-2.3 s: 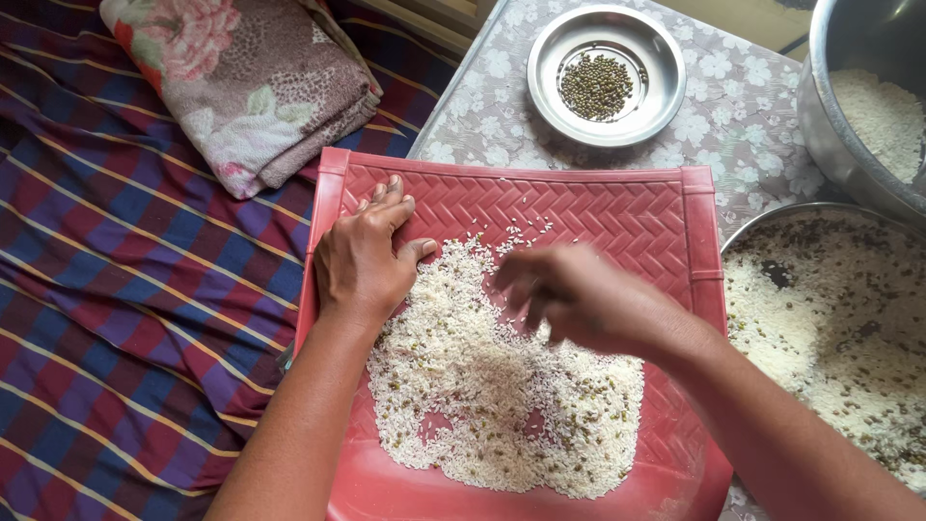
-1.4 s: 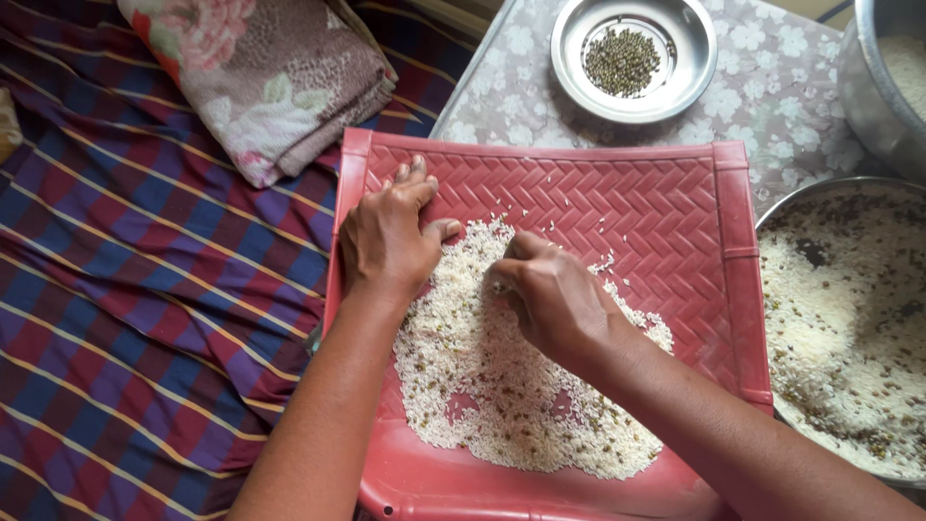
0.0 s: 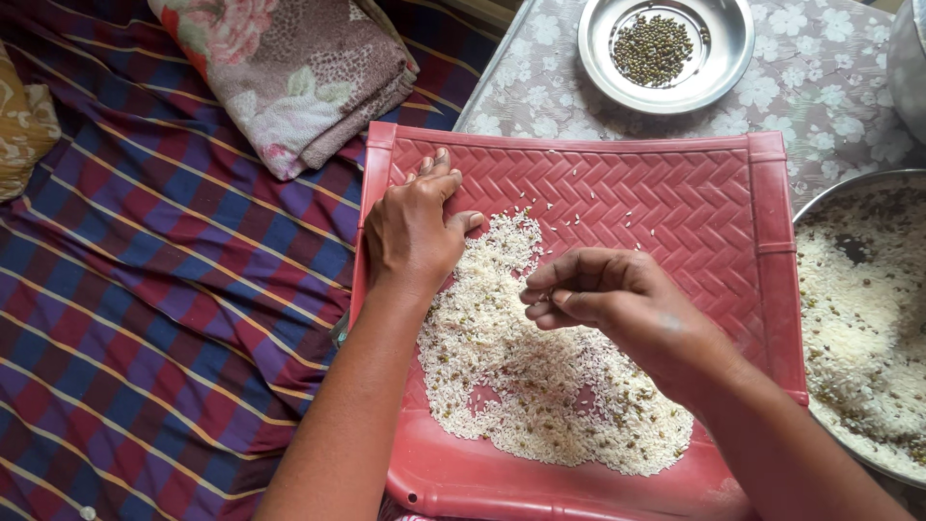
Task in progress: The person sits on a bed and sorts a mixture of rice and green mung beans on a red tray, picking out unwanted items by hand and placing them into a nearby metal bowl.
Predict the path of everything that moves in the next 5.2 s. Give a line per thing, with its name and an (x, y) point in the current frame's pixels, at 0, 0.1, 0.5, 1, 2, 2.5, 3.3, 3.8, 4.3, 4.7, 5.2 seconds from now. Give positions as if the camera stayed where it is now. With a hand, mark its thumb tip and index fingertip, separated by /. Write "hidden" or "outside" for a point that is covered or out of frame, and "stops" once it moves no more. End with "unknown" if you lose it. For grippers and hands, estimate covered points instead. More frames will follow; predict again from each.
left hand: (476, 222)/(456, 178) (475, 223)/(454, 177) (471, 222)/(453, 177) (475, 224)/(455, 176) (474, 226)/(456, 178) (475, 224)/(456, 178) (475, 210)/(454, 177) (480, 209)/(459, 178) (482, 207)/(462, 177) stops
right hand: (565, 300)/(536, 289) (563, 298)/(530, 284) (538, 315)/(521, 289) (559, 302)/(555, 247) (564, 257)/(568, 266) (529, 291)/(517, 283) (495, 293)/(491, 292) (493, 305)/(483, 307) (520, 277)/(509, 277) (512, 314)/(506, 307) (506, 314)/(501, 309)

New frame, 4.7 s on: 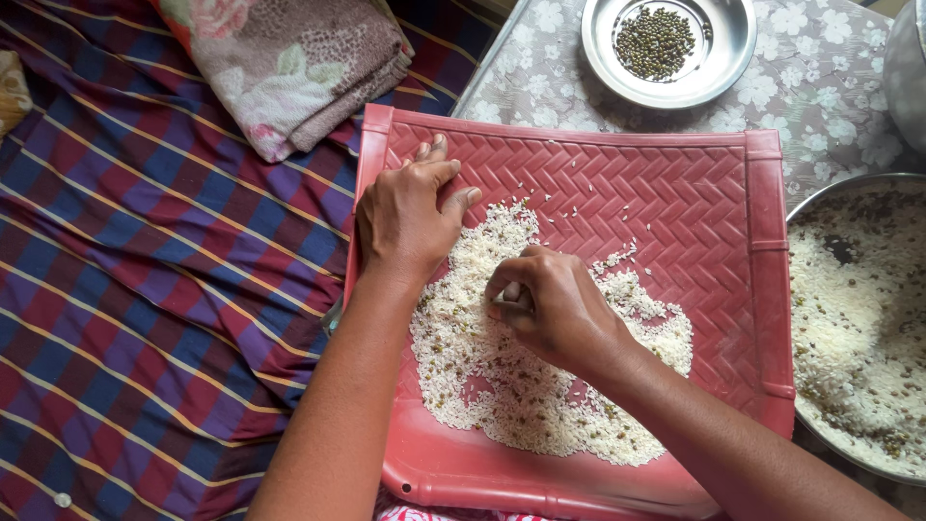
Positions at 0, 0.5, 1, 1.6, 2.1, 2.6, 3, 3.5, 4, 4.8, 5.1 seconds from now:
right hand: (500, 306)/(494, 299) (494, 305)/(489, 300) (498, 283)/(524, 289) (484, 293)/(470, 288) (508, 289)/(483, 275) (476, 306)/(472, 300) (498, 290)/(487, 291) (465, 316)/(467, 301) (449, 322)/(454, 304) (470, 279)/(467, 285) (460, 313)/(456, 303)

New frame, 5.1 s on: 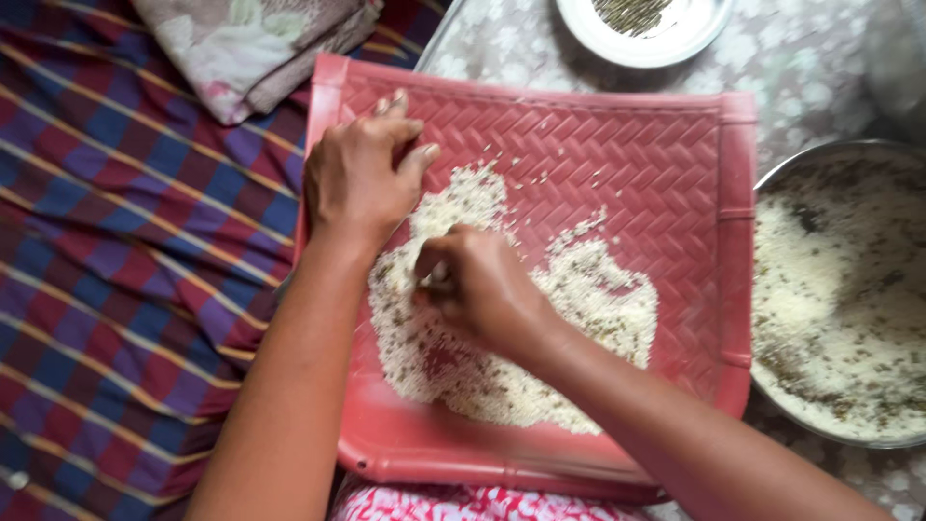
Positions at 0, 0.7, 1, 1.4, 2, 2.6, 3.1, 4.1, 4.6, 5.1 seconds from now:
left hand: (431, 153)/(417, 131) (429, 153)/(414, 133) (425, 156)/(410, 135) (431, 158)/(417, 136) (434, 159)/(419, 134) (429, 157)/(415, 136) (432, 155)/(418, 136) (425, 155)/(413, 141) (372, 103)/(364, 72) (381, 156)/(341, 85)
right hand: (424, 290)/(419, 280) (415, 293)/(416, 284) (432, 260)/(434, 267) (429, 295)/(418, 283) (422, 295)/(424, 290) (418, 269)/(408, 276) (403, 298)/(403, 285) (417, 298)/(405, 281) (398, 287)/(414, 277) (405, 304)/(384, 290)

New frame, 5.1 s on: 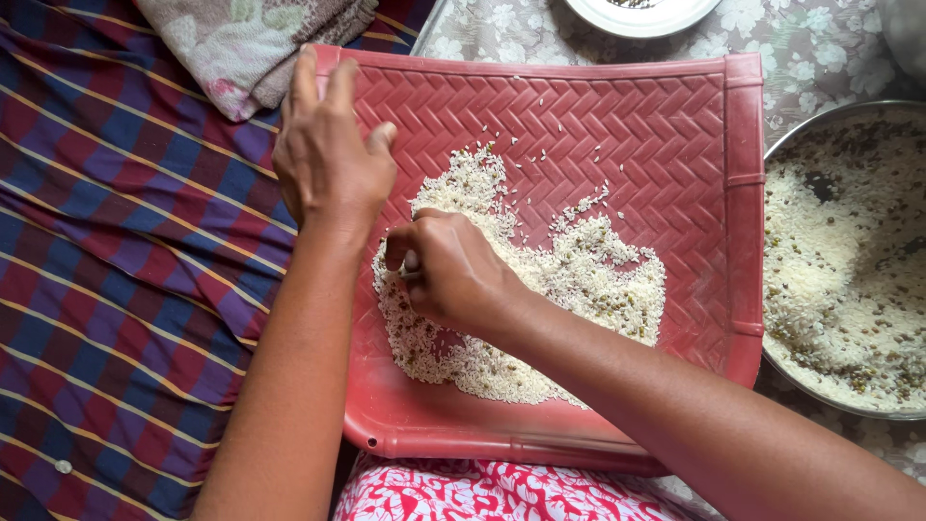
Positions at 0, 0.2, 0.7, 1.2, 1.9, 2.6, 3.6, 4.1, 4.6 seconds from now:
left hand: (387, 134)/(342, 65) (393, 139)/(358, 66) (396, 140)/(365, 72) (393, 144)/(358, 70) (400, 136)/(360, 68) (392, 141)/(356, 75) (397, 143)/(363, 73) (400, 142)/(366, 73) (407, 143)/(373, 72)
right hand: (419, 278)/(397, 264) (408, 270)/(397, 262) (425, 266)/(415, 262) (474, 257)/(463, 247) (466, 264)/(449, 245) (455, 282)/(441, 282) (496, 284)/(485, 287) (497, 329)/(511, 324) (527, 319)/(514, 309)

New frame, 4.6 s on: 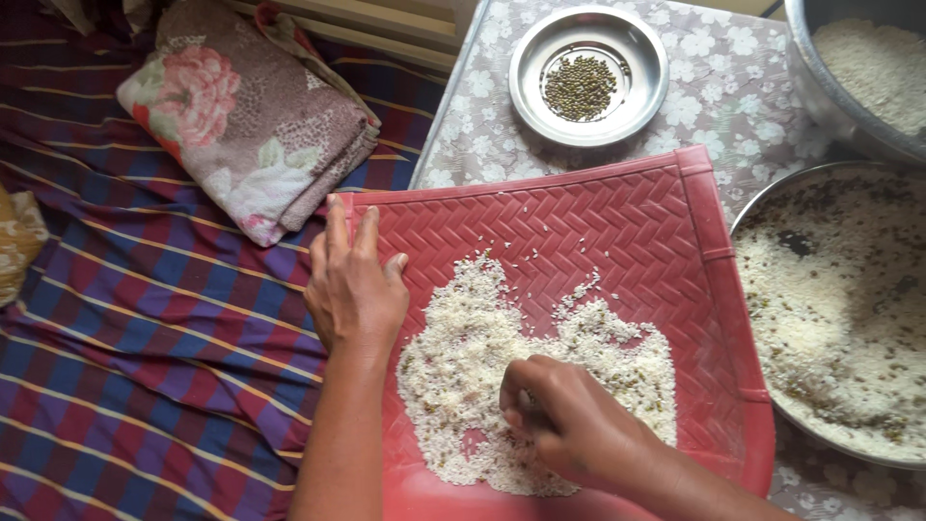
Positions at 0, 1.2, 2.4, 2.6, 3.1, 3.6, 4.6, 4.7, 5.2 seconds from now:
small handful of green mung beans: hidden hidden hidden hidden hidden hidden (572, 399) (573, 389) (577, 337)
left hand: (405, 263)/(369, 209) (399, 267)/(365, 215) (401, 270)/(368, 215) (403, 269)/(369, 215) (404, 269)/(370, 215) (402, 267)/(368, 215) (449, 273)/(408, 214) stops
right hand: (534, 421)/(520, 412) (525, 360)/(510, 362) (499, 351)/(491, 344) (502, 349)/(492, 346) (494, 349)/(495, 343) (509, 308)/(537, 317) (552, 430)/(559, 424) (557, 445)/(556, 431) (555, 411)/(540, 416)

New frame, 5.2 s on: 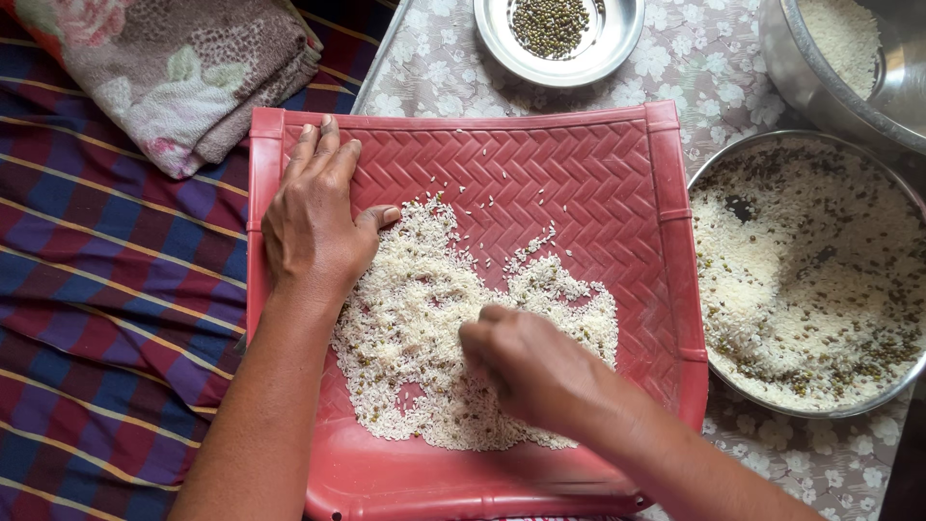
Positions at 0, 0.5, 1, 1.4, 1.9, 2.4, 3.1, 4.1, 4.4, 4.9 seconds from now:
small handful of green mung beans: (523, 287) (533, 232) (457, 181) (469, 178) (485, 175) (500, 171) (535, 157) (500, 208) (489, 225) (478, 233)
left hand: (395, 217)/(350, 141) (419, 231)/(419, 201) (417, 219)/(416, 201) (421, 222)/(419, 210) (422, 214)/(406, 209) (410, 209)/(407, 195) (425, 189)/(428, 189) (414, 180)/(426, 201) (414, 199)/(423, 203) (415, 220)/(452, 209)
right hand: (495, 361)/(481, 365) (494, 251)/(502, 246) (452, 189)/(441, 189) (478, 188)/(462, 194) (486, 175)/(476, 182) (485, 184)/(478, 175) (508, 174)/(510, 170) (519, 205)/(521, 221) (489, 188)/(483, 204) (469, 202)/(454, 213)

